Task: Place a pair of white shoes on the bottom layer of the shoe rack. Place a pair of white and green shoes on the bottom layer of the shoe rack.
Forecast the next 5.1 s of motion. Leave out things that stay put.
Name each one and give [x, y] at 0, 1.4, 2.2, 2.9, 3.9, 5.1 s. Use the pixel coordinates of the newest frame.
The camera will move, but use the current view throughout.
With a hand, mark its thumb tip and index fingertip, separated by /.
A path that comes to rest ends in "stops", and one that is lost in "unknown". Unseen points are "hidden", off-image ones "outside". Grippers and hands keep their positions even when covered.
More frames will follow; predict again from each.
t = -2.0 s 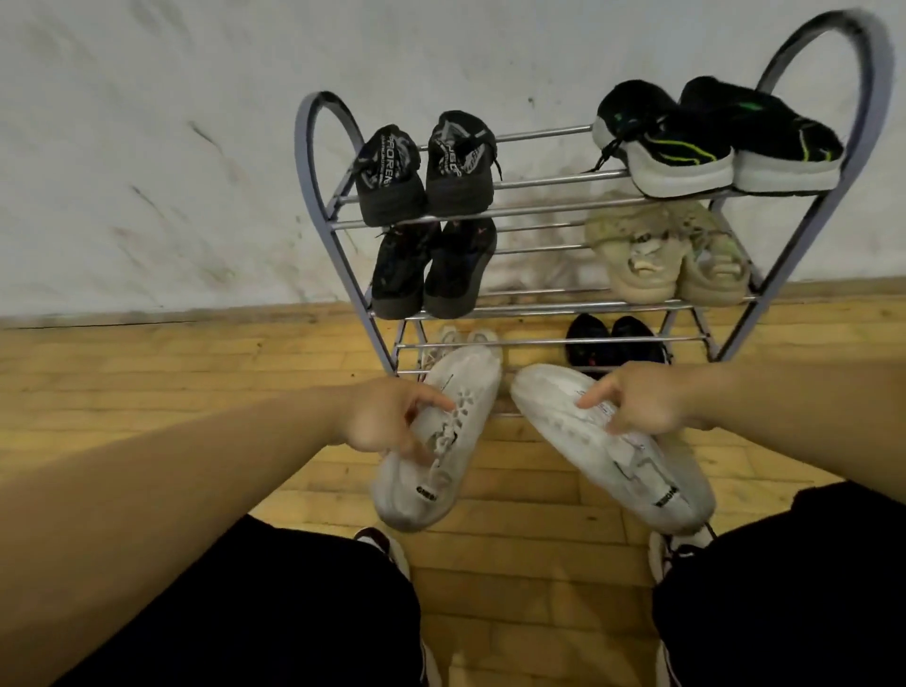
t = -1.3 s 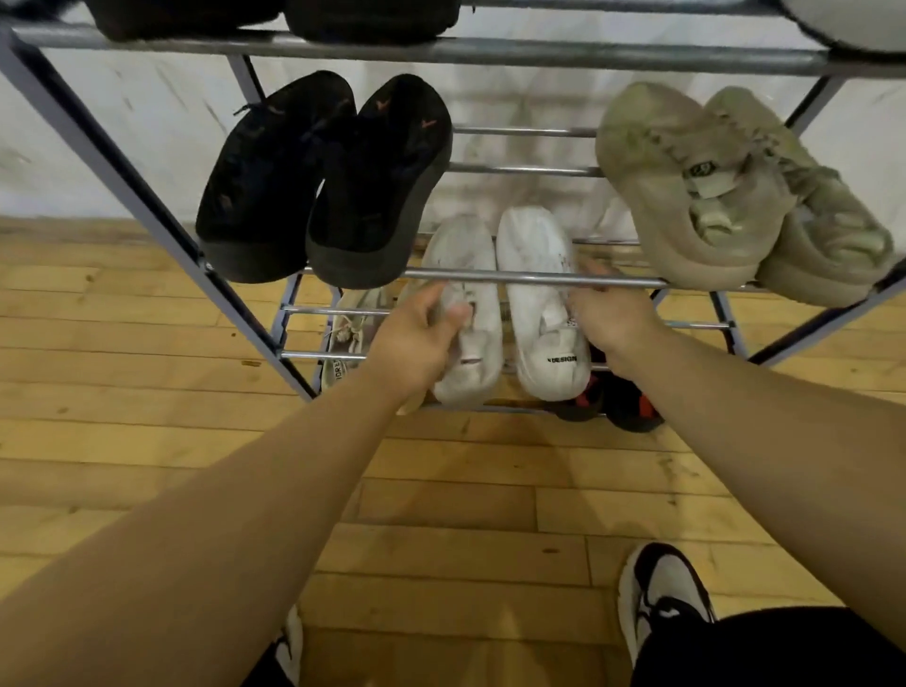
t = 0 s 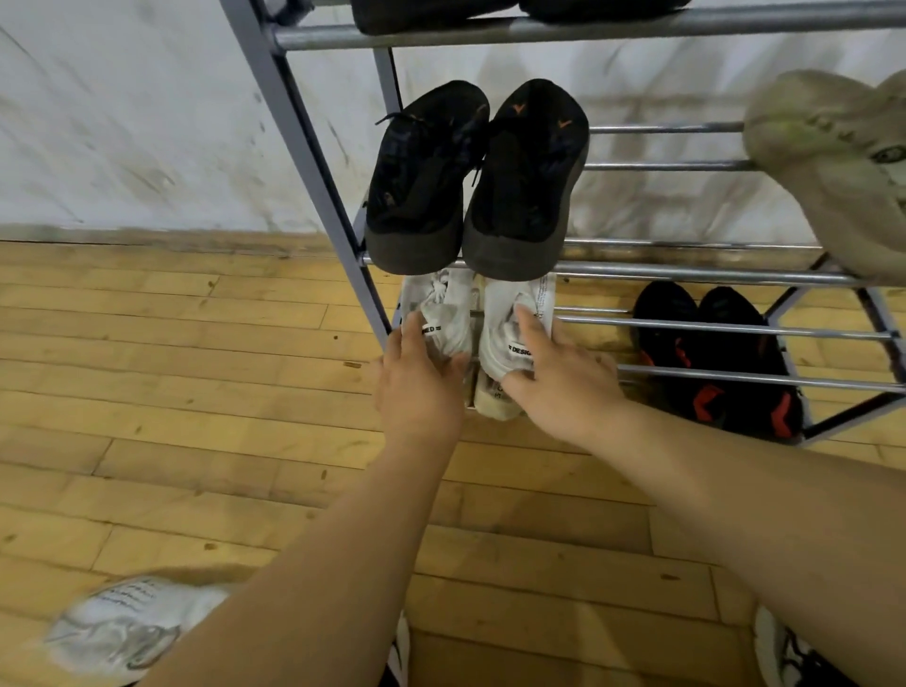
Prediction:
white sneaker with black lettering: [437, 309] [443, 328] stops
white and green sneaker: [139, 628] [97, 653] outside hidden outside hidden
left hand: [459, 352]/[416, 314] [221, 627]/[159, 589] outside unknown
right hand: [506, 370]/[520, 302] [190, 664]/[147, 559] outside unknown

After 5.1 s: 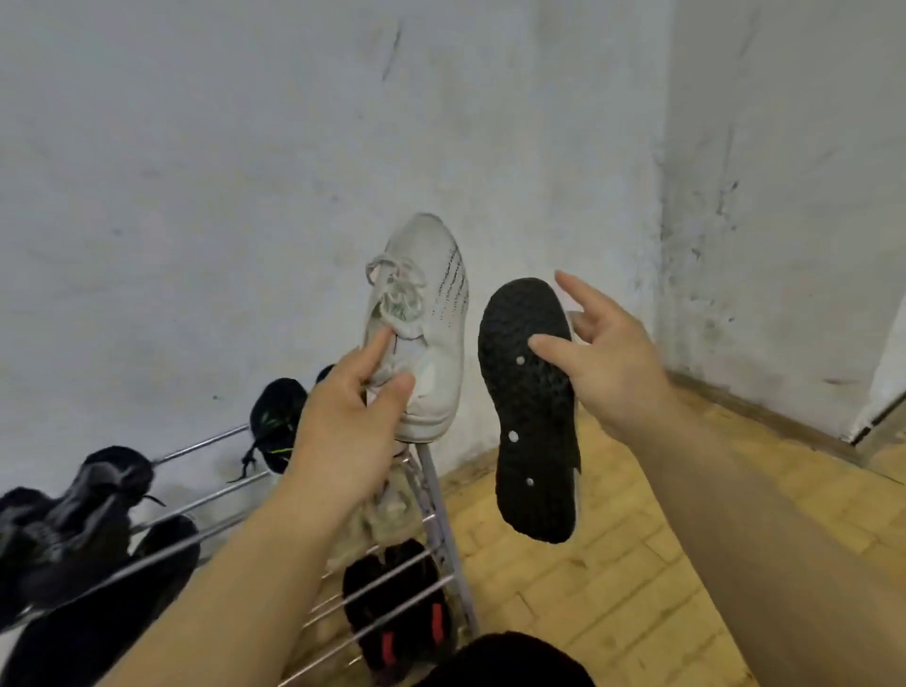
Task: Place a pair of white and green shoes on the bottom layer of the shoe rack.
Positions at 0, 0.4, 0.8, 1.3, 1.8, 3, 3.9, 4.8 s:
white and green sneaker: [418, 326] outside outside outside outside [110, 468] [72, 481] [113, 504]
white and green sneaker: [531, 408] outside outside outside outside outside outside outside
left hand: [404, 371]/[386, 315] outside outside outside outside outside outside outside
right hand: [534, 334]/[554, 266] [167, 468]/[150, 370] [37, 591]/outside [8, 669]/outside outside/[24, 509] [108, 478]/[143, 388] [94, 491]/[90, 397] [153, 536]/[114, 441]

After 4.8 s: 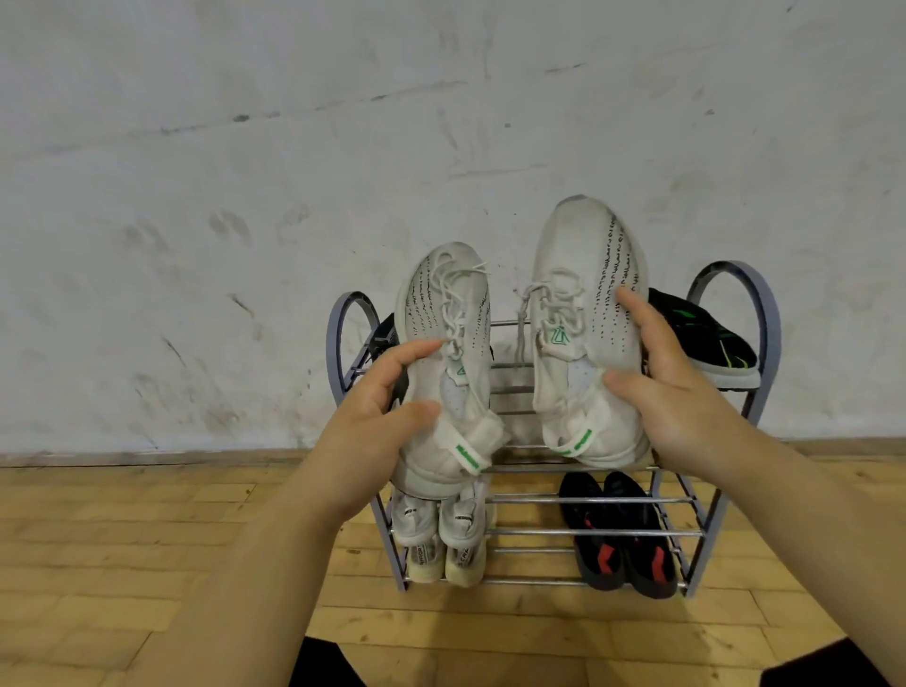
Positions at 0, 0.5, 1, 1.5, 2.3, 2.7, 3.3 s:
white and green sneaker: [589, 331] [630, 486] [655, 574] [589, 492] [592, 492] [635, 502] [664, 494]
white and green sneaker: [446, 368] [462, 563] [490, 590] [536, 494] [529, 493] [577, 488] [612, 486]
left hand: [433, 405]/[447, 348] [446, 556]/[493, 516] [481, 592]/[495, 546] [527, 492]/[522, 471] [552, 551]/[531, 488] [602, 544]/[572, 489] [635, 533]/[616, 481]
right hand: [604, 368]/[612, 282] [671, 491]/[605, 429] [670, 573]/[636, 520] [607, 497]/[597, 474] [577, 546]/[601, 495] [625, 540]/[641, 500] [660, 532]/[674, 495]

